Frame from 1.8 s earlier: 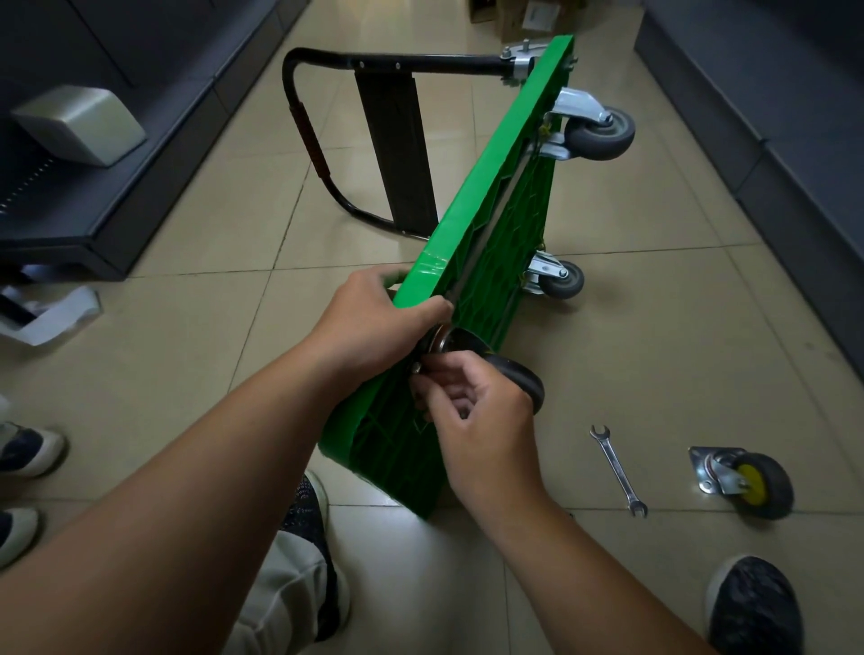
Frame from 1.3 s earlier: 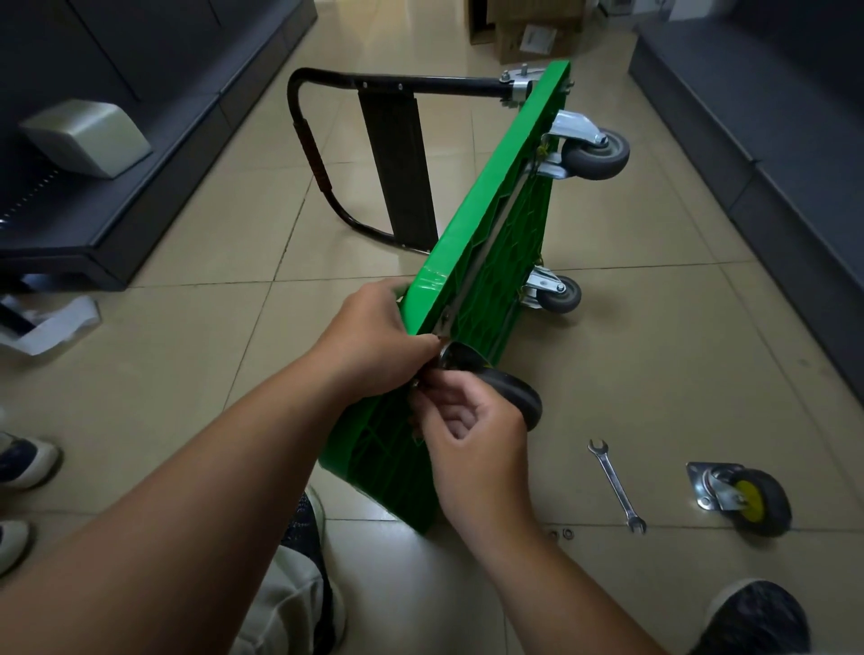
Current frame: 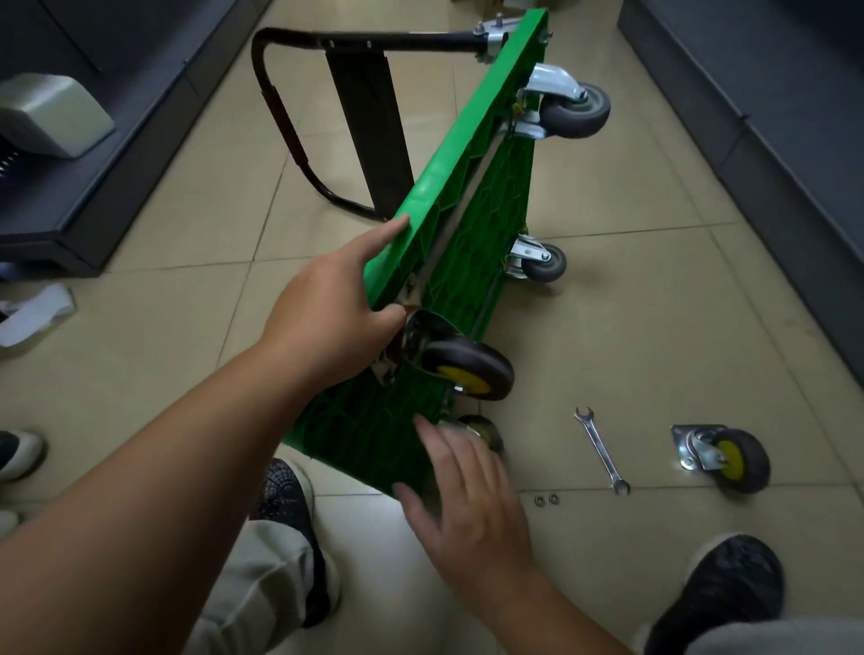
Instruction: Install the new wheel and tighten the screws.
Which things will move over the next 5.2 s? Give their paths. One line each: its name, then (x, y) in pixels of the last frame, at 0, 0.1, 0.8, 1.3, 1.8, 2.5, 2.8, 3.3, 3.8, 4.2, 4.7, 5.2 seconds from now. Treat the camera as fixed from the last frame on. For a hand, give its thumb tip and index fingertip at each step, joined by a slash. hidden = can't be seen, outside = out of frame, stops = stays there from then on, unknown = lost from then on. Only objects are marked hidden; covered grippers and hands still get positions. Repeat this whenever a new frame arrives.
steel hex nut: hidden hidden hidden (520, 513) (557, 403) (440, 277) (423, 284) (416, 282) stops
right hand: (402, 479)/(423, 420) (438, 495)/(452, 450) unknown

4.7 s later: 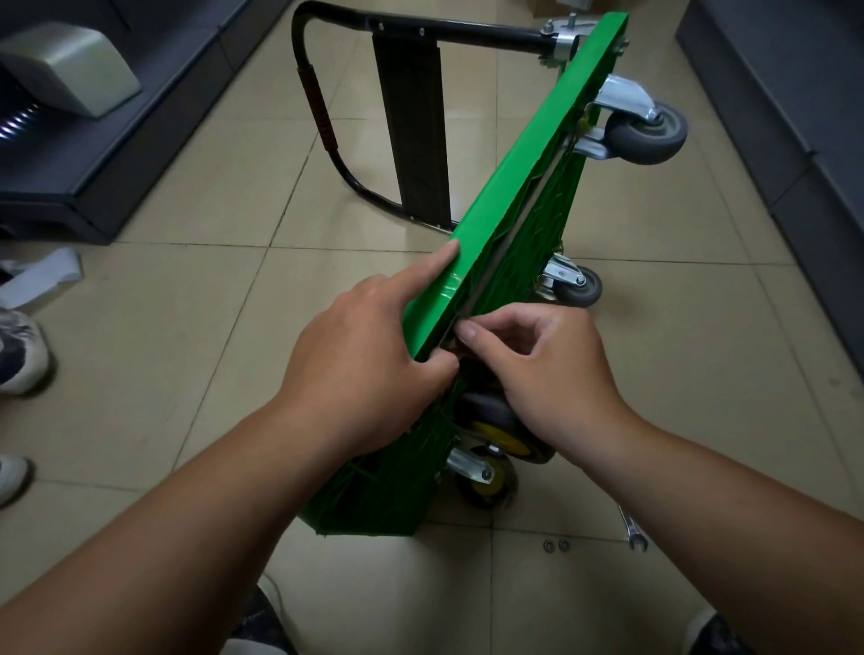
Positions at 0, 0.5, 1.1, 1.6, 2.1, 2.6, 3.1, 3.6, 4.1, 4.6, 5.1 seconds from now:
left hand: (451, 343)/(452, 223) (450, 345)/(454, 222) (451, 345)/(455, 220) (456, 343)/(455, 224) (455, 341)/(457, 220) (459, 340)/(446, 216) (456, 336)/(448, 252) stops
right hand: (460, 330)/(460, 333) (471, 312)/(465, 335) (466, 345)/(460, 321) (460, 329)/(459, 334) (461, 342)/(467, 331) (463, 337)/(468, 331) (463, 315)/(463, 337) (465, 321)/(464, 338) stops

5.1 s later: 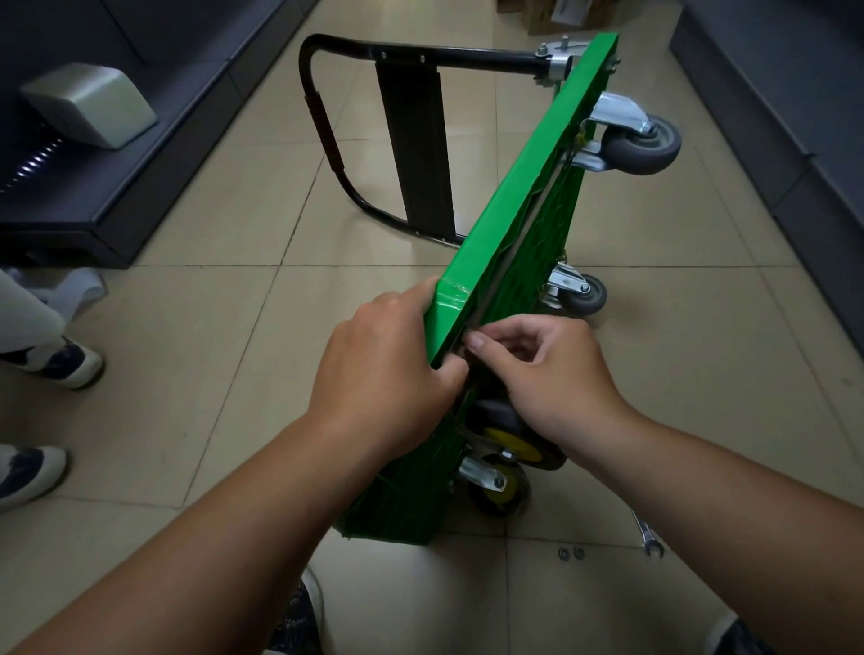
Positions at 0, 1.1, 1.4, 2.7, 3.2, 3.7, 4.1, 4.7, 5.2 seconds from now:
steel hex nut: (579, 554) (579, 554) (579, 554) (579, 554) (579, 554) (579, 554) (578, 550) (602, 442) hidden
left hand: (464, 344)/(459, 268) (461, 346)/(460, 245) (464, 345)/(460, 246) (543, 421)/(566, 354) (559, 446)/(576, 398) (556, 442)/(558, 396) (558, 443)/(563, 395) (579, 432)/(606, 386) (487, 386)/(508, 327)
right hand: (471, 336)/(475, 339) (470, 338)/(472, 337) (467, 351)/(474, 332) (577, 448)/(580, 382) (591, 580)/(597, 554) (579, 576)/(580, 557) (577, 554)/(579, 550) (592, 439)/(602, 440) outside/(794, 632)

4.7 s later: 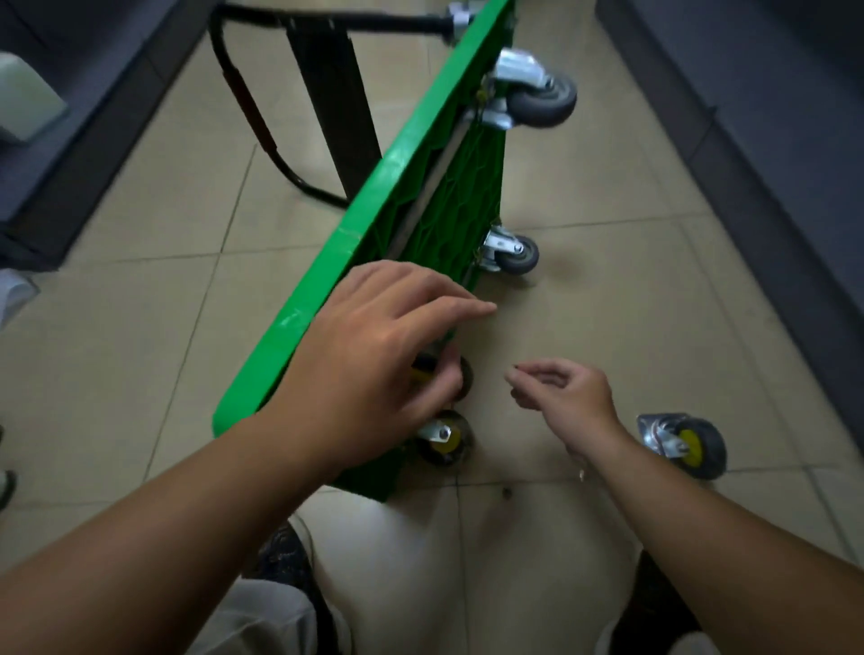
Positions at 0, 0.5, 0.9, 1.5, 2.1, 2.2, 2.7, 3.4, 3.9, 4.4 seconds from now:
steel hex nut: (512, 374) (530, 477) (572, 493) (390, 586) (381, 423) (377, 403) (347, 378) (358, 385) (358, 380) (355, 373)
left hand: (453, 346)/(477, 306) (373, 316)/(389, 263) (375, 309)/(390, 263) (368, 299)/(389, 255) (329, 327)/(322, 275) (332, 326)/(330, 280) (333, 328)/(333, 284) (351, 332)/(344, 294) (349, 332)/(345, 299) (348, 333)/(347, 308)
right hand: (506, 374)/(515, 374) (572, 466)/(495, 406) (528, 431)/(446, 407) (420, 547)/(415, 485) (380, 425)/(391, 415) (374, 409)/(384, 399) (344, 390)/(356, 377) (359, 395)/(362, 384) (357, 388)/(362, 376) (360, 377)/(362, 385)

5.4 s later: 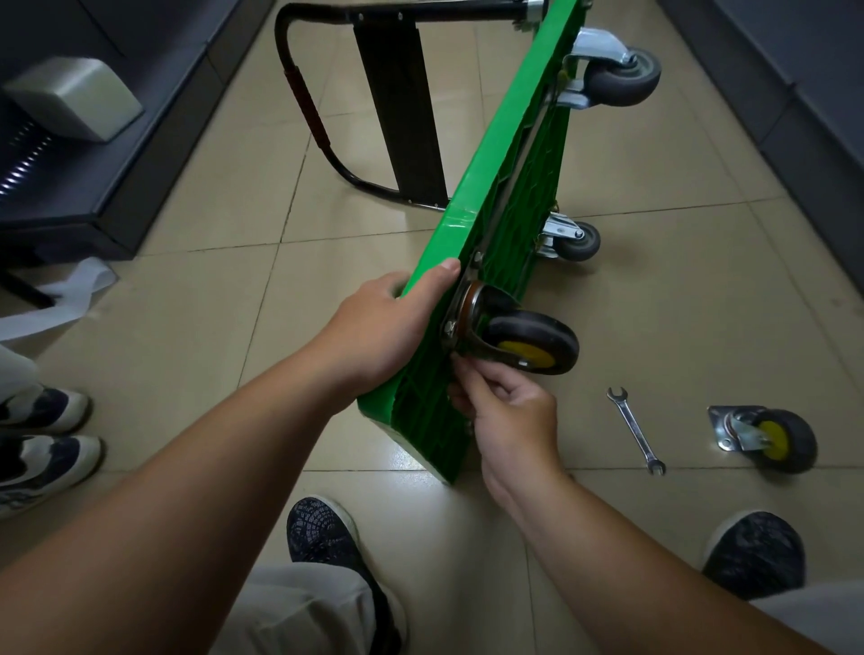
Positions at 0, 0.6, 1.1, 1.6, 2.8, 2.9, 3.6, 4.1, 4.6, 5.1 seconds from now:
left hand: (459, 256)/(452, 295) (460, 255)/(445, 309) (471, 270)/(453, 251) (460, 279)/(450, 194) stops
right hand: (455, 364)/(452, 361) (457, 364)/(452, 368) (458, 362)/(453, 359) (461, 361)/(453, 362) (453, 375)/(462, 361) (450, 382)/(452, 367) (453, 369)/(454, 358) (455, 366)/(458, 353) (456, 371)/(455, 362) (454, 363)/(453, 360)

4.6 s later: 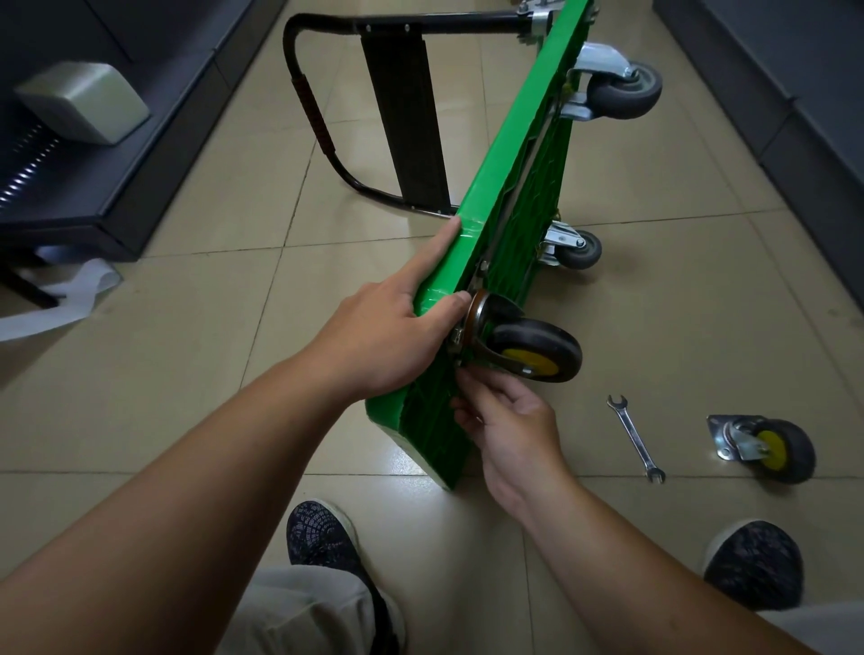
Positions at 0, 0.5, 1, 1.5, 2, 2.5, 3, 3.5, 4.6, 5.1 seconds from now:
right hand: (459, 377)/(458, 368) (457, 369)/(456, 366) (454, 365)/(454, 364) (463, 362)/(450, 393) (459, 369)/(462, 363) (455, 377)/(465, 364) (462, 368)/(463, 364) (465, 357)/(453, 373) (464, 347)/(454, 360) (461, 364)/(456, 368)

